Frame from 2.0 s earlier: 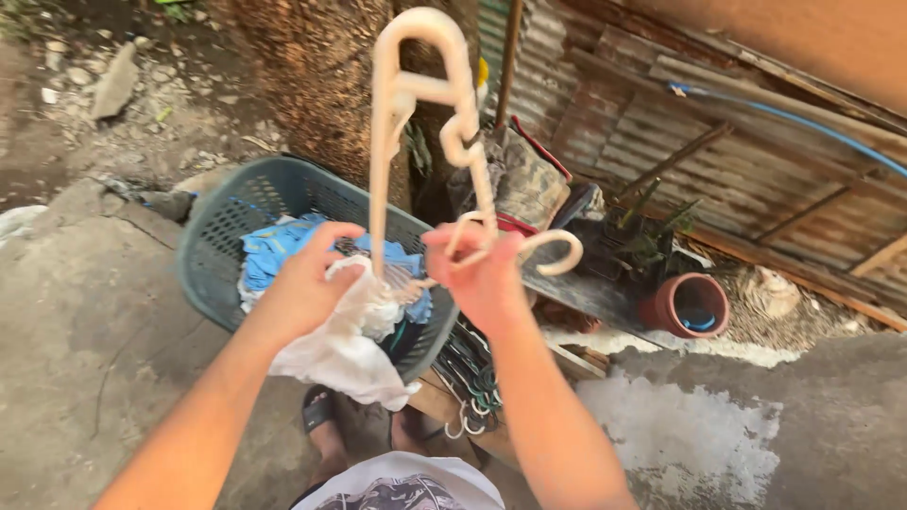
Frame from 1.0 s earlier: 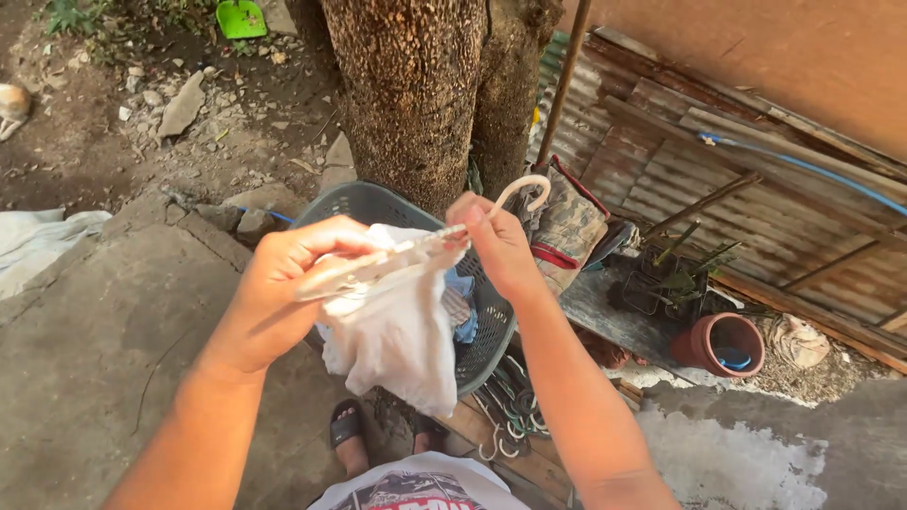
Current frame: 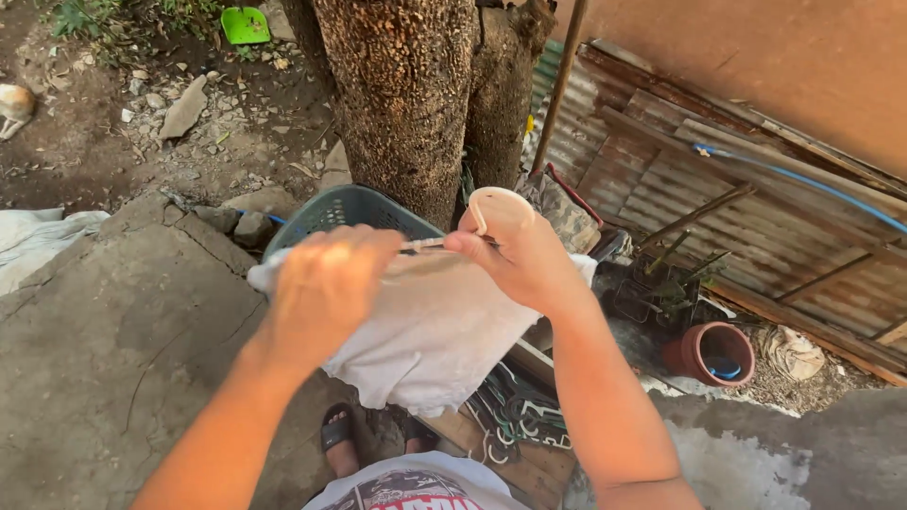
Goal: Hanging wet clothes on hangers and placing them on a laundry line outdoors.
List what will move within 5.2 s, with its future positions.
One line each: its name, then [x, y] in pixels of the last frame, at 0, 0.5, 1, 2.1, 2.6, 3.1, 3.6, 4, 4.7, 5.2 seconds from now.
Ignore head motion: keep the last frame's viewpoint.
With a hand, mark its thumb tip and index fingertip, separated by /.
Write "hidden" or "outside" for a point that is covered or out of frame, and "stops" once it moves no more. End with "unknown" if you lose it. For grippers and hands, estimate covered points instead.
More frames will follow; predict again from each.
cream plastic hanger: [453, 242] [325, 162] outside outside hidden hidden hidden hidden hidden hidden
small white T-shirt: [422, 323] [359, 287] [106, 347] outside outside outside outside outside outside outside
left hand: [378, 260]/[394, 240] [219, 193]/[235, 175] outside outside unknown
right hand: [451, 243]/[471, 235] [509, 148]/[505, 160] [191, 148]/[201, 139] outside unknown

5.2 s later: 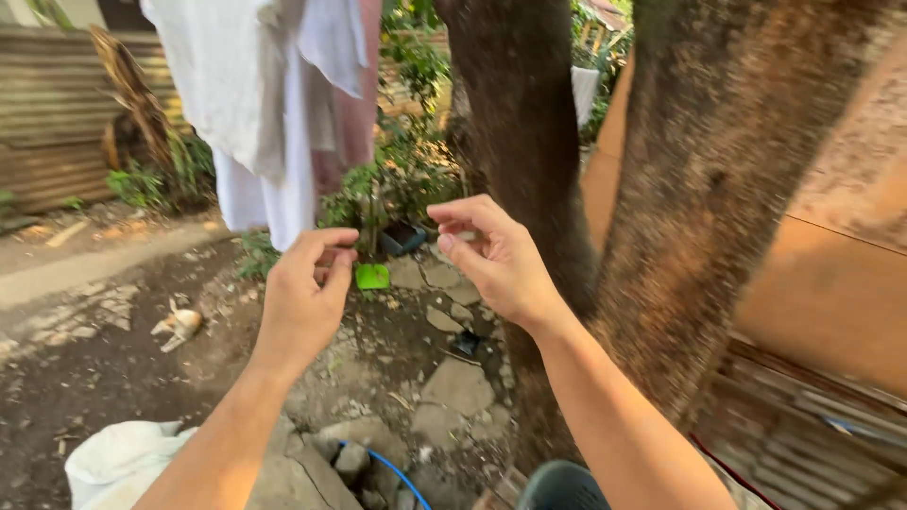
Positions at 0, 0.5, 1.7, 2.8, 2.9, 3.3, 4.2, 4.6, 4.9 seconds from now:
small white cloth: hidden outside outside [658, 494] [652, 498] outside outside outside outside
left hand: [349, 257]/[354, 238] [487, 418]/[494, 401] outside outside outside outside outside outside outside
right hand: [443, 242]/[433, 215] [554, 402]/[545, 382] outside [752, 490]/[709, 445] [777, 502]/[727, 448] outside/[717, 474] outside outside outside

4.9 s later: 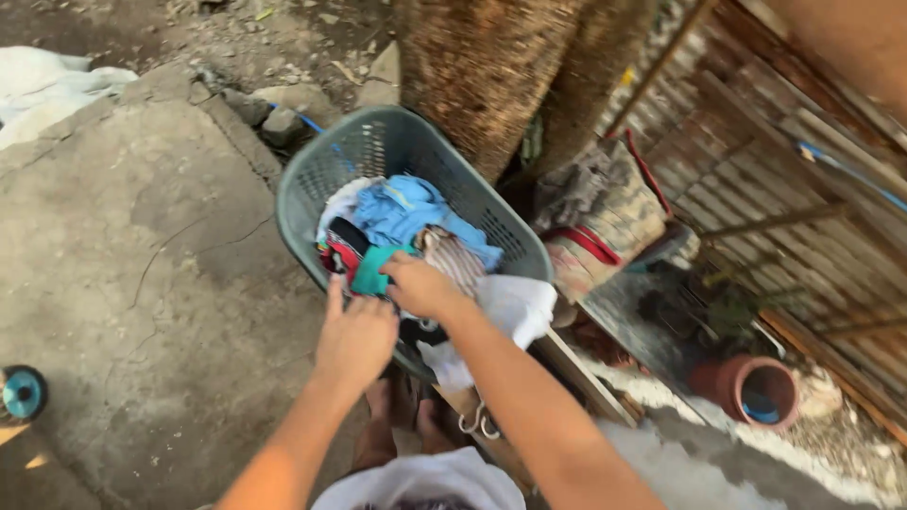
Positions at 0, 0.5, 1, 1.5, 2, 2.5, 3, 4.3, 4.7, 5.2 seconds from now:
maroon shorts: hidden hidden hidden [318, 241] [318, 241] [318, 241] [407, 254] [497, 306] [571, 260] [523, 124]
light blue garment: [404, 210] [421, 205] [448, 226] [480, 271] [460, 237] stops
white patterned garment: [340, 203] [340, 203] [340, 203] [340, 203] [371, 215] [432, 255] [487, 259] [363, 190] stops
teal garment: [376, 269] [376, 269] [376, 269] [444, 279] hidden hidden hidden hidden hidden [446, 284]
left hand: [391, 318]/[381, 313] [391, 324]/[384, 315] [394, 321]/[387, 303] [395, 315]/[388, 299] [397, 316]/[389, 302] [399, 312]/[389, 290] [350, 264]/[347, 240] [508, 271]/[507, 232] [511, 271]/[548, 245] [326, 87]/[374, 33]
right hand: [390, 290]/[381, 274] [388, 242]/[384, 232] [376, 251]/[376, 237] [461, 347]/[461, 341] [396, 253]/[370, 233] [466, 270]/[456, 262] [486, 271]/[487, 229] [613, 275]/[608, 220] [814, 176]/[834, 134] [870, 100]/[873, 57]

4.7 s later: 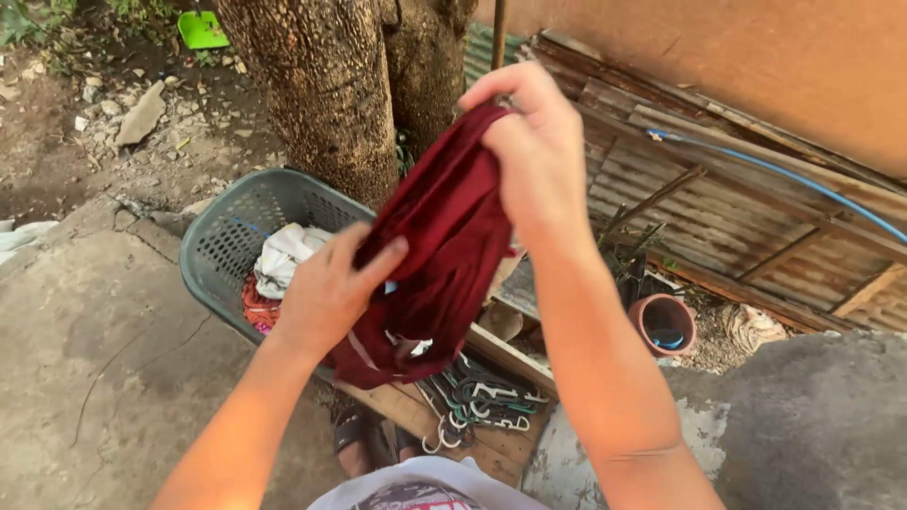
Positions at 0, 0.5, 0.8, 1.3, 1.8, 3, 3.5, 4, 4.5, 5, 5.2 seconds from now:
maroon shorts: [432, 248] [355, 159] [333, 229] [342, 288] [382, 316] [413, 298] [435, 301] [388, 296] [394, 298] [386, 289] [386, 289]
black plastic hanger: hidden hidden hidden hidden hidden [501, 347] [578, 233] [504, 246] [509, 311] [495, 334] [495, 334]
left hand: [371, 267]/[386, 237] [155, 173]/[176, 130] [207, 238]/[237, 222] [236, 261]/[261, 221] [451, 338]/[464, 296] [451, 323]/[454, 303] [450, 305]/[456, 269] [389, 267]/[406, 254] [446, 326]/[456, 310] [447, 318]/[451, 292] [445, 317]/[449, 291]
right hand: [490, 130]/[475, 103] [528, 74]/[509, 51] [472, 204]/[448, 186] [476, 240]/[442, 202] [511, 324]/[496, 303] [521, 365]/[519, 356] [580, 293]/[571, 284] [517, 265]/[509, 257] [532, 342]/[529, 334] [516, 365]/[509, 346] [478, 408]/[476, 408]

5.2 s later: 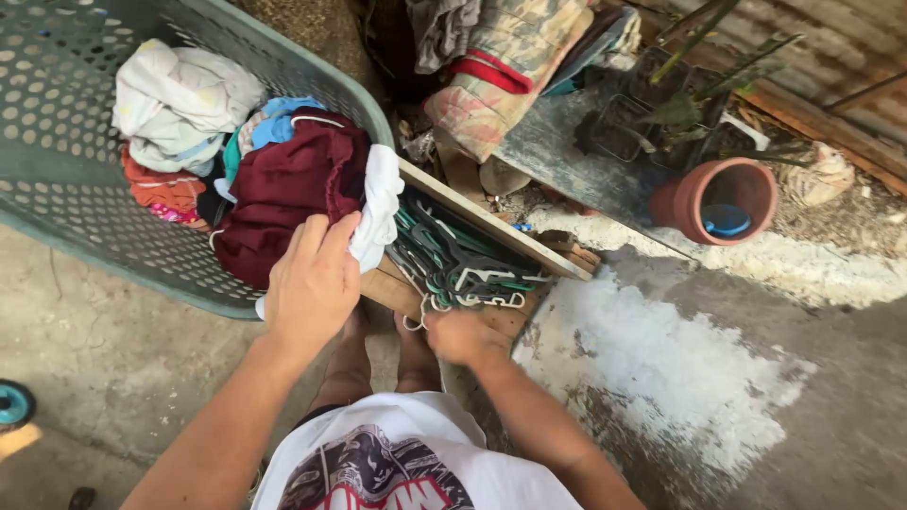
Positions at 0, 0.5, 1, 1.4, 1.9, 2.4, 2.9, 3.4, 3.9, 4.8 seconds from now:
black hanger with holes: hidden hidden hidden hidden hidden hidden hidden hidden [468, 269] [495, 201]
thin white plastic hanger: [479, 288] [489, 281] [461, 254] [456, 257] [456, 260] [456, 275] [470, 282] [466, 289] [414, 340] [414, 340]
left hand: [348, 258]/[354, 218] [344, 257]/[349, 220] [340, 260]/[344, 225] [341, 262]/[345, 229] [341, 262]/[346, 228] [343, 264]/[347, 232] [344, 266]/[349, 236] [343, 267]/[348, 239] [341, 266]/[348, 237] [330, 265]/[340, 234]
right hand: [437, 338]/[437, 335] [442, 327]/[452, 293] [472, 267]/[472, 260] [479, 276]/[485, 261] [480, 269]/[485, 259] [477, 269]/[494, 265] [510, 238]/[523, 235] [507, 274]/[510, 269] [503, 285]/[503, 278] [585, 247]/[587, 236]

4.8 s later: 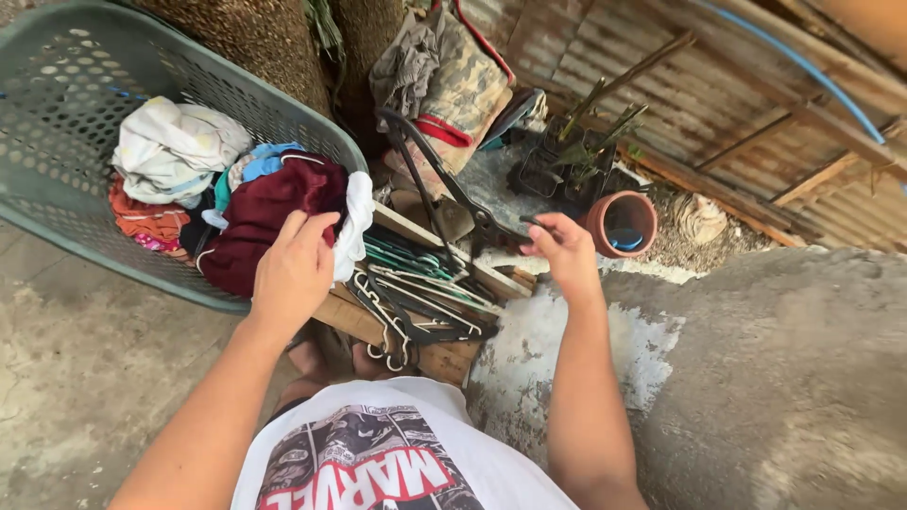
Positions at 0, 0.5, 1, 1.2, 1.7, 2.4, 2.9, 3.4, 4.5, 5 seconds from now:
maroon shorts: [276, 213] [276, 213] [276, 213] [276, 213] [276, 213] [276, 213] [276, 213] [276, 213] [238, 204] [123, 124]
black hanger with holes: [453, 198] [435, 237] [443, 280] [523, 198] [412, 154] [195, 114] [357, 136] [357, 152] outside outside
left hand: [322, 243]/[330, 216] [319, 241]/[324, 217] [322, 243]/[325, 217] [324, 242]/[327, 216] [356, 238]/[365, 235] [286, 209]/[304, 222] [376, 249]/[385, 263] [366, 251]/[378, 263] [53, 144]/[54, 41] outside
right hand: [530, 230]/[531, 222] [487, 258]/[490, 255] [513, 271]/[512, 270] [568, 252]/[564, 253] [526, 168]/[523, 163] [381, 306]/[364, 258] [440, 292]/[424, 287] [445, 307]/[445, 295] [277, 6]/outside outside

